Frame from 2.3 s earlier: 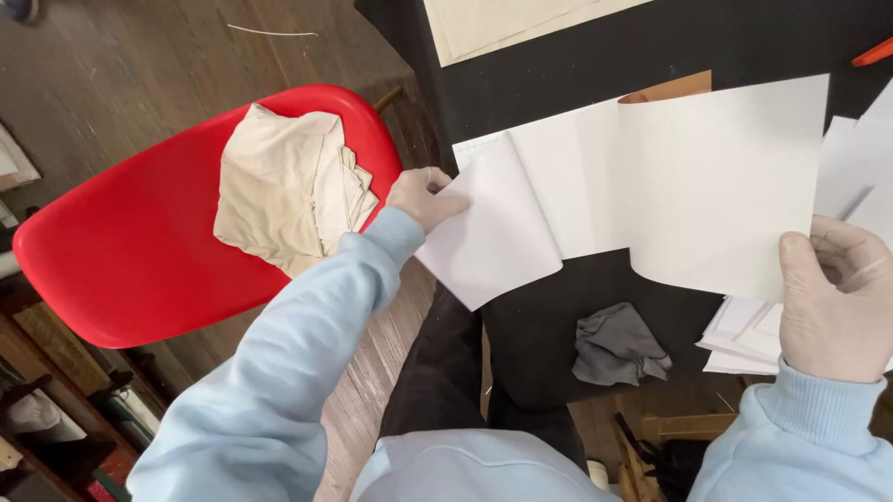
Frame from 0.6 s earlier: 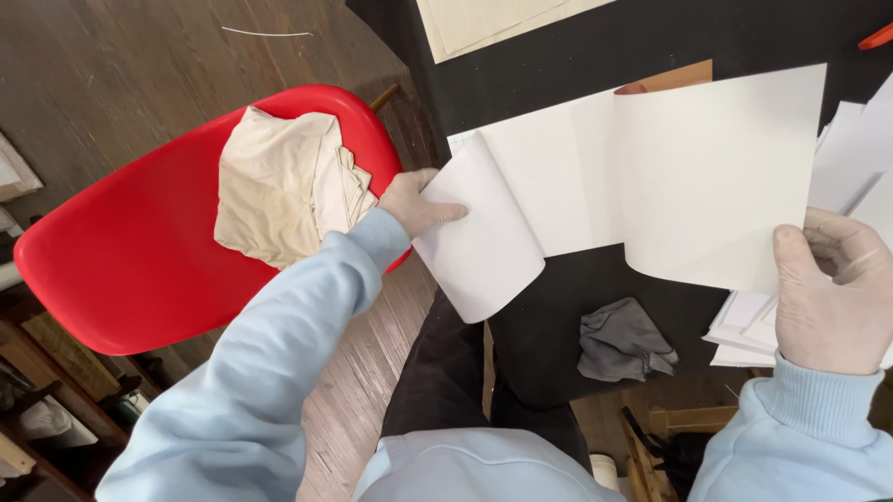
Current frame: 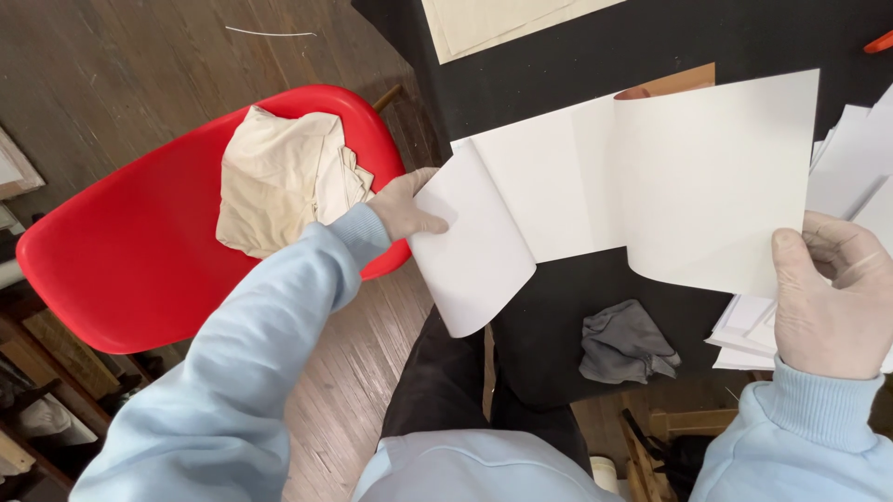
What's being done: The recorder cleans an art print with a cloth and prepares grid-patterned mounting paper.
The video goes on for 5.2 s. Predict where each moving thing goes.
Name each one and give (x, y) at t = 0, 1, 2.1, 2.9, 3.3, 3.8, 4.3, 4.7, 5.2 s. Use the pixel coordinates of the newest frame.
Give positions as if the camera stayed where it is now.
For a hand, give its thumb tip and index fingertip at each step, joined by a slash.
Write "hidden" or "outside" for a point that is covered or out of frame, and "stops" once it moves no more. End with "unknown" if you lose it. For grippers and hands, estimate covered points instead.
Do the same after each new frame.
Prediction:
glossy white backing sheet: (470, 240) (478, 256) (464, 250) (462, 251) (463, 257) (457, 267) (448, 275) (442, 286) (417, 290)
left hand: (443, 229)/(441, 174) (448, 266)/(453, 214) (432, 275)/(417, 243) (435, 279)/(411, 262) (443, 294)/(419, 287) (437, 311)/(419, 305) (432, 324)/(419, 322) (417, 333)/(422, 328) (418, 344)/(415, 342)
right hand: (782, 236)/(796, 224) (792, 236)/(805, 225) (795, 240)/(806, 229) stops

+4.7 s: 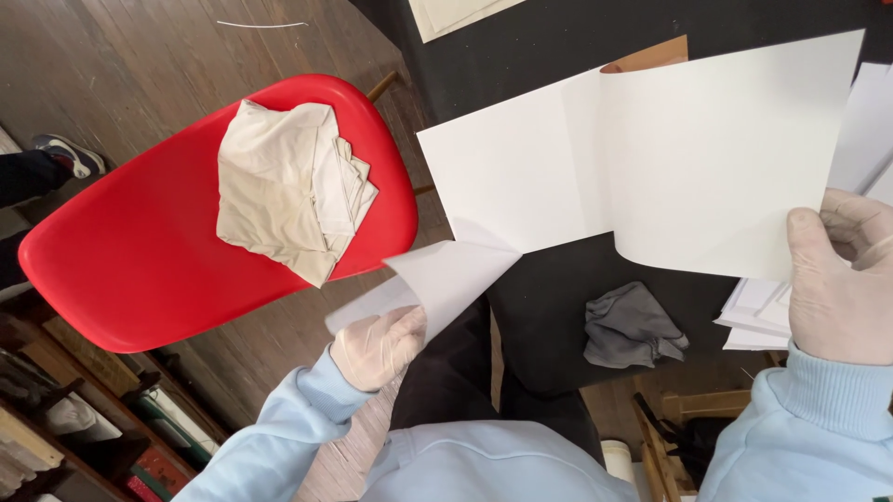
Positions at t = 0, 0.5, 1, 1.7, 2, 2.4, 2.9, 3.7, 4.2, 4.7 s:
glossy white backing sheet: (435, 283) (411, 288) (404, 297) outside (766, 152) (637, 125) (610, 132) (685, 105) (753, 115) (707, 116)
eye art print on white mount: (684, 156) (682, 154) (688, 149) (672, 89) (664, 60) (547, 160) (548, 152) (621, 110) (709, 37) (688, 25)
left hand: (413, 331)/(417, 326) (415, 342)/(411, 340) (369, 358)/(381, 333) outside (859, 60)/outside (670, 54)/outside (633, 73)/(641, 57) (624, 74)/(648, 36) (517, 90)/(516, 106) (596, 180)/(580, 175)
right hand: (800, 211)/(814, 201) (800, 210)/(814, 200) (807, 206)/(821, 193) (697, 219)/(727, 190) (680, 218)/(710, 190) (620, 217)/(658, 184) (618, 225)/(635, 201) (647, 217)/(670, 197) (666, 239)/(695, 212) (632, 238)/(654, 213)

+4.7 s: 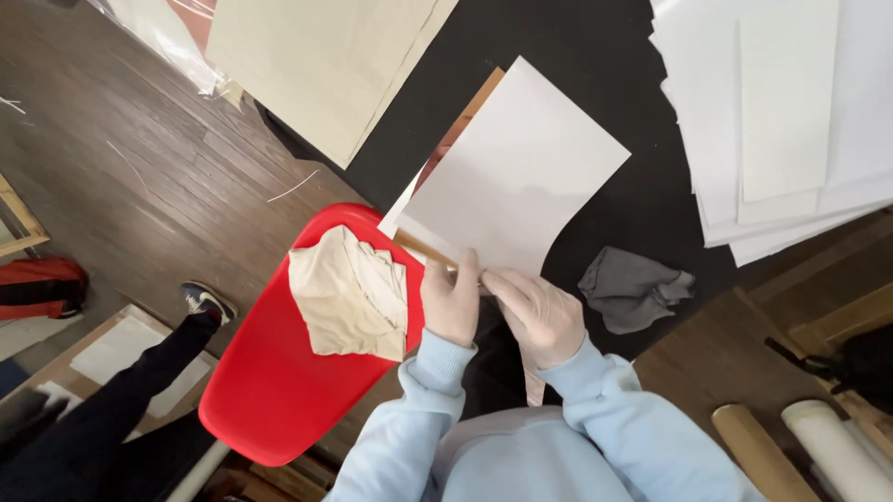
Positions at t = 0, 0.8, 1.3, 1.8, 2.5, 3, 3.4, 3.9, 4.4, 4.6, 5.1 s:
glossy white backing sheet: (513, 174) (486, 181) (486, 192) (475, 200) (481, 192) (484, 188) (476, 189) (479, 192) (473, 197) stops
eye art print on white mount: (453, 137) (453, 108) (461, 110) (511, 328) (511, 317) (509, 321) (387, 211) (390, 212) (394, 210) (403, 193) (406, 187)
dark grey cloth: (632, 289) (620, 275) (649, 196) (571, 146) (570, 183) (595, 118) (599, 149) (529, 105) (522, 132) (501, 163) (494, 148)
left hand: (473, 254)/(469, 251) (425, 261)/(438, 278) (426, 274)/(434, 263) (434, 276)/(445, 268) (432, 271)/(445, 268) (431, 271)/(441, 271) (431, 278)/(438, 265) (436, 281)/(441, 268) (437, 279)/(441, 261) (435, 279)/(439, 262) (428, 278)/(433, 261)
right hand: (499, 293)/(490, 276) (605, 301)/(633, 264) (650, 214)/(657, 176) (571, 177)/(567, 139) (575, 208)/(544, 180) (619, 126)/(594, 81) (602, 153)/(587, 121) (548, 132)/(523, 93) (514, 157)/(480, 130) (508, 173)/(468, 161) (487, 165)/(443, 149)

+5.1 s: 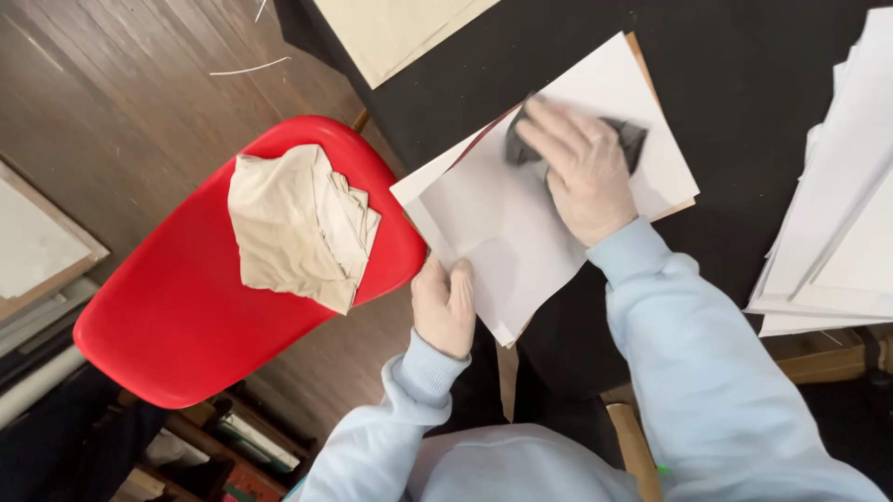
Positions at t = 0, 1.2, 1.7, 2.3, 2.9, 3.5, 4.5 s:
glossy white backing sheet: (537, 192) (515, 175) (521, 178) (530, 168) stops
eye art print on white mount: (467, 146) (421, 166) (444, 156) (426, 157) (449, 140) (415, 164) (654, 107)
dark grey cloth: (572, 139) (552, 186) (551, 195) (601, 117) (617, 108) (566, 125) (554, 191)
left hand: (459, 260)/(466, 241) (444, 252)/(447, 241) (439, 243)/(443, 237) (439, 230)/(445, 228) (440, 232)/(446, 229) (439, 231)/(445, 229) (439, 231)/(433, 223)
right hand: (563, 156)/(528, 120) (553, 212)/(526, 178) (562, 211)/(536, 181) (609, 138)/(603, 90) (626, 138)/(613, 94) (570, 141)/(551, 106) (579, 201)/(545, 184)

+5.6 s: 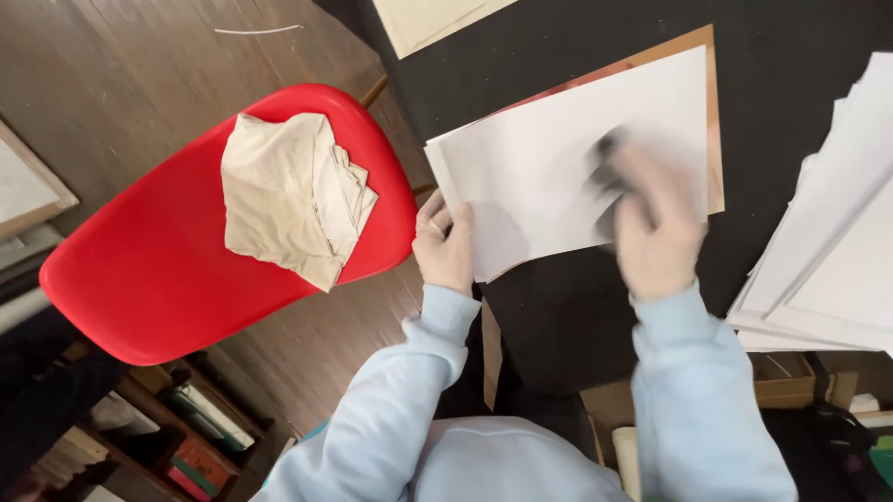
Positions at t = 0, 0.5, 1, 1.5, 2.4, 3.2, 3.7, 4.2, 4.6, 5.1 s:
glossy white backing sheet: (572, 165) (573, 158) (575, 153) (568, 156) (549, 158) (578, 137) (593, 145) (598, 144) (613, 144) (618, 148)
eye art print on white mount: (656, 53) (659, 56) (707, 95) (699, 88) (660, 220) (667, 212) (658, 215) stops
dark grey cloth: (611, 174) (640, 256) (642, 252) (699, 184) (573, 146) (514, 153) (546, 193) (550, 277) (558, 281) (596, 361)
left hand: (465, 209)/(466, 203) (472, 206)/(475, 200) (474, 209)/(475, 209) (474, 210)/(475, 212) (475, 211)/(473, 212) (466, 200)/(459, 199) (542, 155)/(546, 132) (516, 197)/(547, 131) (524, 184)/(552, 119) (521, 159)/(521, 79)
right hand: (630, 203)/(615, 163) (638, 241)/(680, 201) (633, 238)/(691, 187) (697, 191)/(728, 150) (569, 154)/(557, 118) (464, 170)/(435, 148) (456, 217)/(435, 192) (501, 321)/(476, 311) (519, 313)/(495, 305) (599, 339)/(598, 322)

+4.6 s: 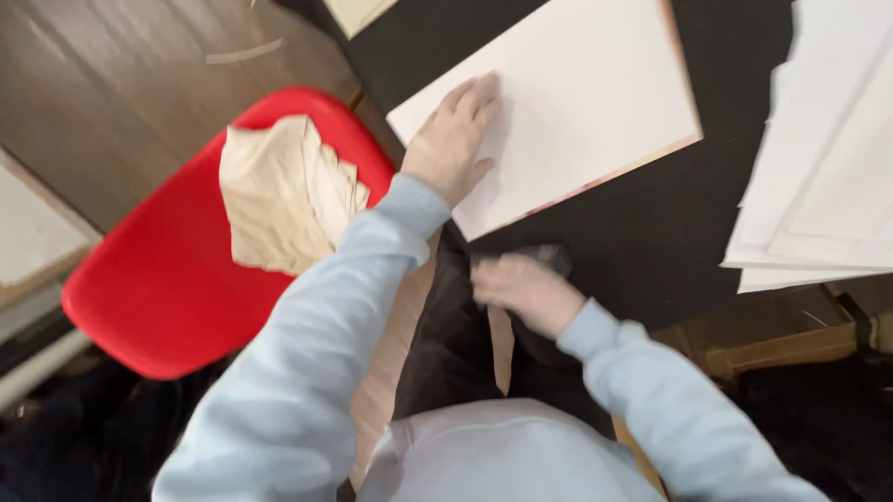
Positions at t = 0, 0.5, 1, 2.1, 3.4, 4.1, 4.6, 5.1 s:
glossy white backing sheet: (555, 112) (563, 116) (691, 220) outside (891, 139) stops
dark grey cloth: (537, 261) (587, 336) (669, 303) (860, 231) (524, 281) (642, 289) (540, 178) (702, 91)
large cream paper sheets: (357, 14) (357, 14) (357, 14) outside (573, 2) (617, 82) stops
left hand: (487, 169)/(501, 101) (478, 144)/(459, 66) (597, 203)/(605, 177) (353, 5)/(289, 2) (402, 153)/(397, 121) (449, 222)/(418, 204) (527, 174)/(517, 116) (539, 189)/(514, 122)
right hand: (504, 298)/(479, 293) (587, 313)/(584, 296) (704, 270)/(698, 252) outside (560, 253)/(550, 234) (633, 291)/(641, 311) (529, 198)/(530, 169) (695, 116)/(702, 80)

